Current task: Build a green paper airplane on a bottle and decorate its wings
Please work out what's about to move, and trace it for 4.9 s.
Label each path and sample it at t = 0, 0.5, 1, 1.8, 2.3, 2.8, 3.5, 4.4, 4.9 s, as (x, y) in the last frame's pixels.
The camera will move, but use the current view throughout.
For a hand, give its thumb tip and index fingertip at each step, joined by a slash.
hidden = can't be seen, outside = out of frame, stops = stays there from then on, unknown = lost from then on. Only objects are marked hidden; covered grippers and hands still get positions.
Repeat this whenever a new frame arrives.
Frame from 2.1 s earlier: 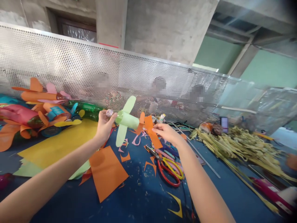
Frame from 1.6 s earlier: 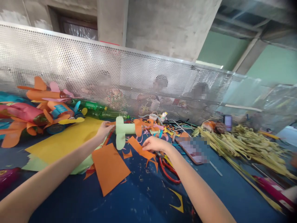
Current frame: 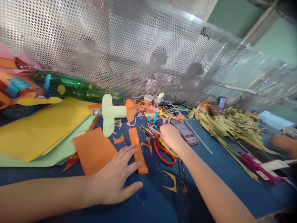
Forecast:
pink pen: (156, 131) (146, 124) (144, 146) (146, 156) (147, 157) (156, 140) (150, 141) (147, 142) (147, 144)
left hand: (138, 184)/(142, 165) (139, 174)/(140, 159) (138, 164)/(138, 154) (135, 158)/(133, 165) (137, 160)/(134, 170) (134, 152)/(133, 152) (136, 180)/(143, 160) stops
right hand: (163, 133)/(161, 134) (152, 127)/(148, 123) (143, 138)/(149, 142) (131, 161)/(139, 158) (133, 161)/(140, 162) (152, 131)/(153, 142) (144, 136)/(152, 142) (141, 139)/(148, 145) (140, 141)/(149, 145)

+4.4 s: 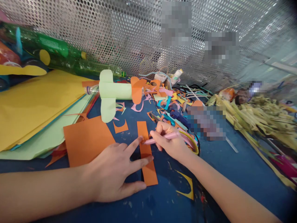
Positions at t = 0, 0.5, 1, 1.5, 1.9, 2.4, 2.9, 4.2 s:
pink pen: (162, 138) (161, 141) (166, 139) (166, 136) (164, 136) (166, 133) (162, 135) (158, 133)
right hand: (150, 131)/(160, 139) (149, 134)/(161, 140) (155, 131)/(167, 138) (156, 127)/(168, 136) (155, 127)/(163, 136) (157, 124)/(162, 134) (152, 129)/(161, 137) (148, 129)/(155, 132)

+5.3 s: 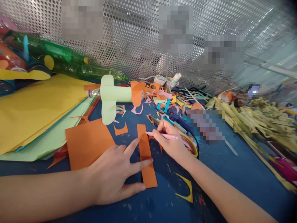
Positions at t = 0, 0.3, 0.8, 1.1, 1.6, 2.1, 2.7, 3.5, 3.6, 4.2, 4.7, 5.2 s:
pink pen: (162, 136) (165, 137) (165, 138) (166, 135) (161, 139) (159, 139) (158, 138) (156, 135) (156, 135) (166, 129) (167, 132) (165, 138)
right hand: (153, 131)/(161, 135) (157, 132)/(163, 137) (157, 134)/(164, 138) (158, 130)/(166, 136) (151, 133)/(159, 138) (151, 134)/(158, 139) (149, 133)/(157, 137) (146, 132)/(153, 134) (146, 131)/(153, 133) (162, 120)/(162, 127) (159, 124)/(160, 131) (151, 130)/(149, 130)

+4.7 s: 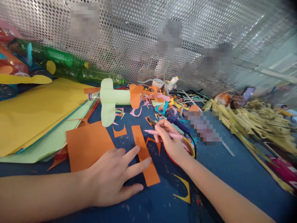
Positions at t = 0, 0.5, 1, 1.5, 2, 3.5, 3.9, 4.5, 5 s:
orange paper strip: (144, 154) (144, 153) (145, 151) (145, 138) (147, 142) (148, 155) (145, 156) (147, 158) (147, 158)
pink pen: (164, 134) (162, 139) (156, 141) (164, 135) (168, 134) (159, 137) (161, 135) (161, 139) (159, 140)
left hand: (140, 186)/(149, 161) (140, 185)/(146, 162) (139, 185)/(143, 161) (138, 182)/(154, 164) (132, 162)/(141, 162) (142, 182)/(150, 159) (143, 184)/(148, 162) (143, 181)/(145, 158) (142, 180)/(145, 157)
right hand: (156, 125)/(158, 132) (149, 132)/(147, 132) (145, 141)/(143, 136) (152, 133)/(153, 126) (155, 130)/(158, 125) (148, 137)/(150, 135) (153, 131)/(153, 133) (151, 131)/(160, 139) (150, 133)/(158, 140)

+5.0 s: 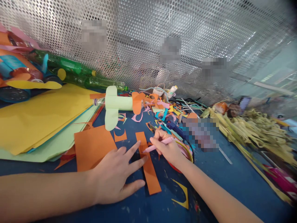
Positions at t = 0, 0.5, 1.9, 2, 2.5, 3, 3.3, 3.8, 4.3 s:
right hand: (151, 137)/(158, 145) (150, 138)/(157, 145) (147, 136)/(154, 141) (147, 136)/(153, 140) (148, 135)/(155, 140) (152, 135)/(159, 140) (154, 136)/(161, 141) (156, 138)/(163, 142) (156, 138)/(164, 142)

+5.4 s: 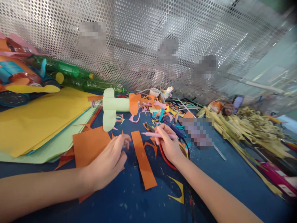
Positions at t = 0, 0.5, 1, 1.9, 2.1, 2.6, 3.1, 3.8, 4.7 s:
orange paper strip: (143, 159) (143, 159) (143, 159) (143, 159) (143, 159) (143, 162) (143, 162) (138, 127) (139, 118)
pink pen: (159, 135) (145, 145) (142, 147) (144, 145) (148, 136) (159, 127) (162, 128) stops
red and yellow scissors: (169, 152) (169, 152) (169, 152) (169, 152) (169, 152) (169, 152) (170, 147) (163, 136) (160, 142)
left hand: (124, 150)/(130, 147) (129, 149)/(133, 142) (131, 152)/(133, 148) (132, 152)/(133, 149) (133, 148)/(133, 141) (137, 151)/(136, 140) (139, 155)/(137, 137) (139, 121)/(135, 103) (142, 113)/(140, 109)
right hand: (158, 127)/(159, 135) (151, 134)/(154, 143) (147, 136)/(148, 145) (143, 134)/(145, 145) (155, 126)/(152, 133) (165, 137)/(166, 137) (163, 142)/(167, 140) (162, 129)/(147, 139) (153, 143)/(148, 140)

